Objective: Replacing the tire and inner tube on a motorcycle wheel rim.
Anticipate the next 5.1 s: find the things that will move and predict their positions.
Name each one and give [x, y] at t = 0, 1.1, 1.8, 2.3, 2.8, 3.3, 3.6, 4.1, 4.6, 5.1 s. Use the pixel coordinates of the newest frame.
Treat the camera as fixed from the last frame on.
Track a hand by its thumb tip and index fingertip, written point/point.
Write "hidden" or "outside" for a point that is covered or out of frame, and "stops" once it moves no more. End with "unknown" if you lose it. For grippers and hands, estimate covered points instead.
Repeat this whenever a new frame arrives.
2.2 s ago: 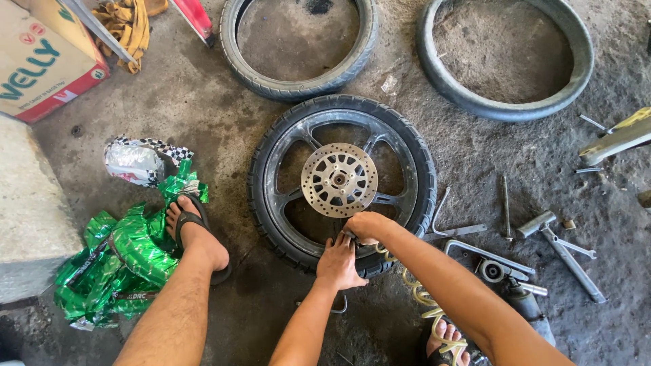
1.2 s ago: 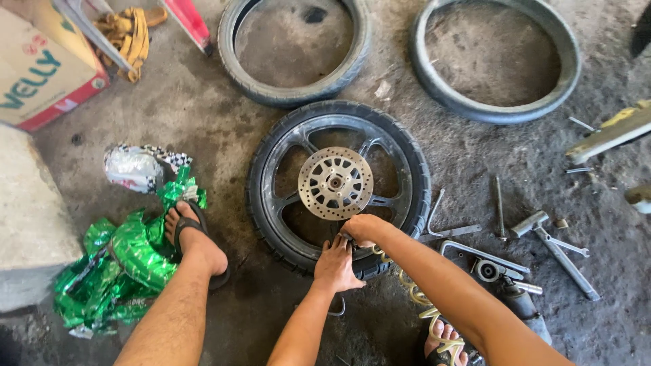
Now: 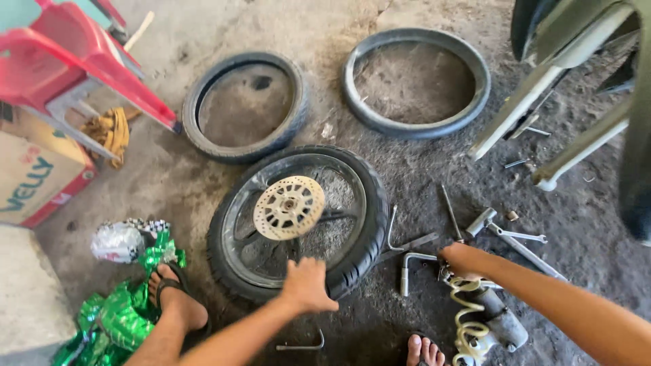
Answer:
motorcycle wheel with black tire and brake disc: [296, 224] [250, 161] [254, 158] [256, 160] [254, 166] [256, 164] [260, 171] [296, 157] [269, 150] [239, 153]
left hand: [334, 307]/[318, 270] [198, 137]/[182, 111] [196, 129]/[180, 103] [200, 131]/[177, 111] [184, 107]/[167, 111] [199, 107]/[178, 113] [211, 107]/[179, 102] [295, 100]/[271, 97] [236, 116]/[200, 89] [174, 131]/[146, 112]
right hand: [451, 270]/[442, 265] [453, 283]/[439, 273] [442, 278]/[438, 268] [436, 272]/[430, 262] [419, 268]/[415, 257] [400, 270]/[397, 261] [371, 253]/[366, 239] [301, 203]/[315, 115] [411, 242]/[410, 218] [449, 244]/[441, 213]

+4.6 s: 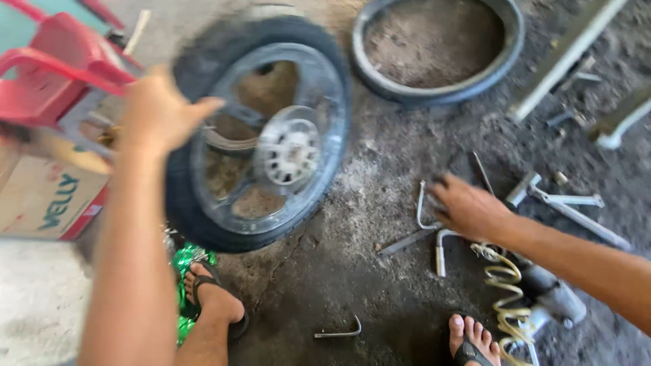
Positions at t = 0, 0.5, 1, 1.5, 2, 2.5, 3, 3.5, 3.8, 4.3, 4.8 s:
motorcycle wheel with black tire and brake disc: [261, 135] [236, 142] [242, 142] [245, 134] [250, 139] [253, 133] [251, 137] [260, 140] [283, 188] [346, 288] [331, 243]
left hand: [216, 104]/[173, 80] [162, 131]/[131, 114] [125, 115]/[130, 108] [133, 103]/[140, 103] [140, 101]/[148, 99] [152, 99]/[152, 95] [152, 99]/[153, 95] [161, 126]/[149, 107] [117, 201]/[160, 181] [210, 294]/[164, 271] [265, 292]/[271, 309]
right hand: [435, 216]/[433, 189] [484, 212]/[472, 177] [398, 150]/[388, 97] [258, 201]/[209, 151] [322, 235]/[280, 223] [199, 207]/[148, 142] [300, 228]/[256, 216] [364, 102]/[364, 125] [434, 151]/[406, 182] [445, 252]/[438, 262] [417, 217]/[414, 233]

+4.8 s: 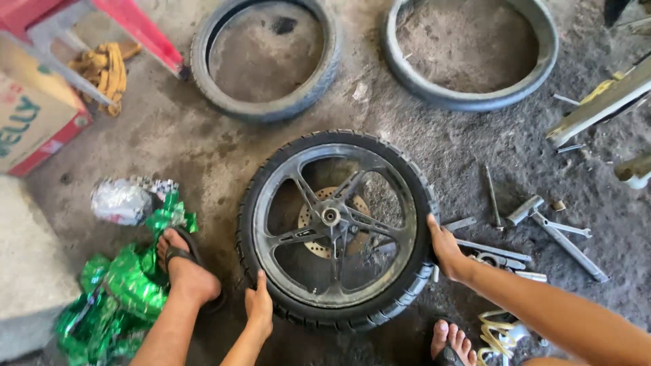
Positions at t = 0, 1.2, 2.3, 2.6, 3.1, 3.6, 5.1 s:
motorcycle wheel with black tire and brake disc: [337, 230] [342, 206] [343, 169] [349, 163] [360, 165] [371, 166] [336, 159]
left hand: [261, 273]/[263, 289] [301, 176]/[295, 161] [228, 162]/[227, 172] [228, 167]/[227, 172] [228, 154]/[231, 172] [257, 136]/[251, 144] [207, 175]/[204, 186]
right hand: [430, 216]/[420, 230] [418, 267]/[423, 222] [453, 170]/[454, 173] [464, 168]/[459, 166] [468, 176]/[458, 178] [474, 180]/[461, 187] [488, 182]/[481, 157]

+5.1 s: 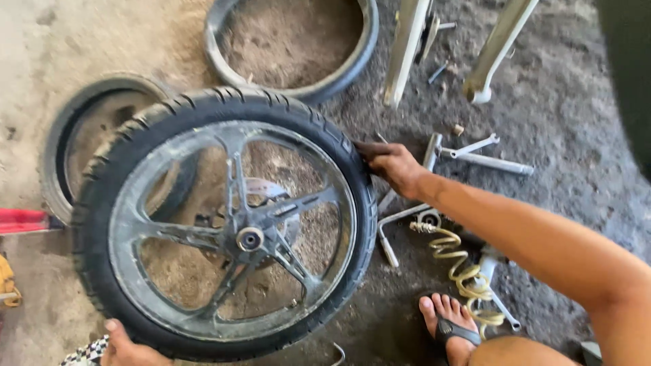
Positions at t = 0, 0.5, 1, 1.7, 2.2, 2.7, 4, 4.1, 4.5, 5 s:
motorcycle wheel with black tire and brake disc: [229, 229] [217, 222] [205, 220] [211, 201] [207, 186] [205, 188] [200, 192] [198, 190] [202, 187] [205, 195]
left hand: [114, 324]/[124, 330] [85, 332]/[96, 331] [58, 341]/[52, 330] [47, 286]/[64, 290] [41, 220]/[48, 231] [19, 221]/[33, 232] [17, 264]/[32, 265] [15, 267]/[28, 261] [26, 273]/[37, 265] [47, 296]/[42, 283]
right hand: [373, 167]/[355, 146] [358, 165]/[344, 144] [329, 170]/[319, 146] [287, 174]/[267, 120] [228, 258]/[167, 224] [343, 303]/[287, 290] [369, 202]/[343, 167] [363, 188]/[337, 153] [321, 125]/[326, 85] [274, 66]/[271, 52]

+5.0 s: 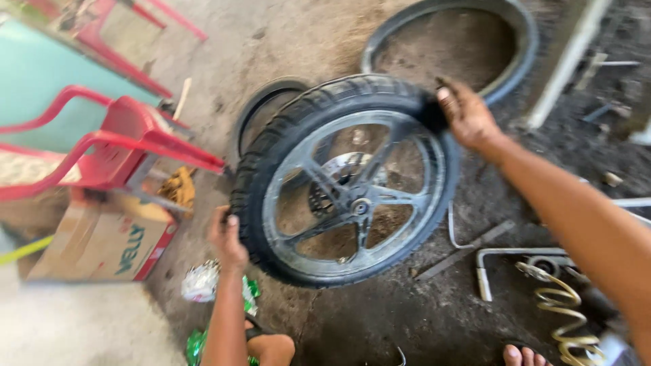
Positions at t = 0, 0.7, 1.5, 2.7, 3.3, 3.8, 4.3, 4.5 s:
motorcycle wheel with black tire and brake disc: [348, 185] [365, 175] [368, 156] [260, 233] [246, 235] [254, 234] [253, 218] [256, 221]
left hand: [233, 218]/[232, 209] [245, 194]/[252, 185] [255, 143]/[270, 144] [230, 205]/[193, 175] [183, 230]/[160, 212] [151, 206]/[161, 198] [162, 185]/[160, 180] [176, 176]/[174, 172]
right hand: [441, 93]/[441, 81] [458, 70]/[468, 102] [457, 65]/[455, 87] [304, 322]/[269, 298] [364, 283]/[359, 244] [320, 240]/[314, 193] [292, 253]/[277, 207] [278, 291]/[244, 252]

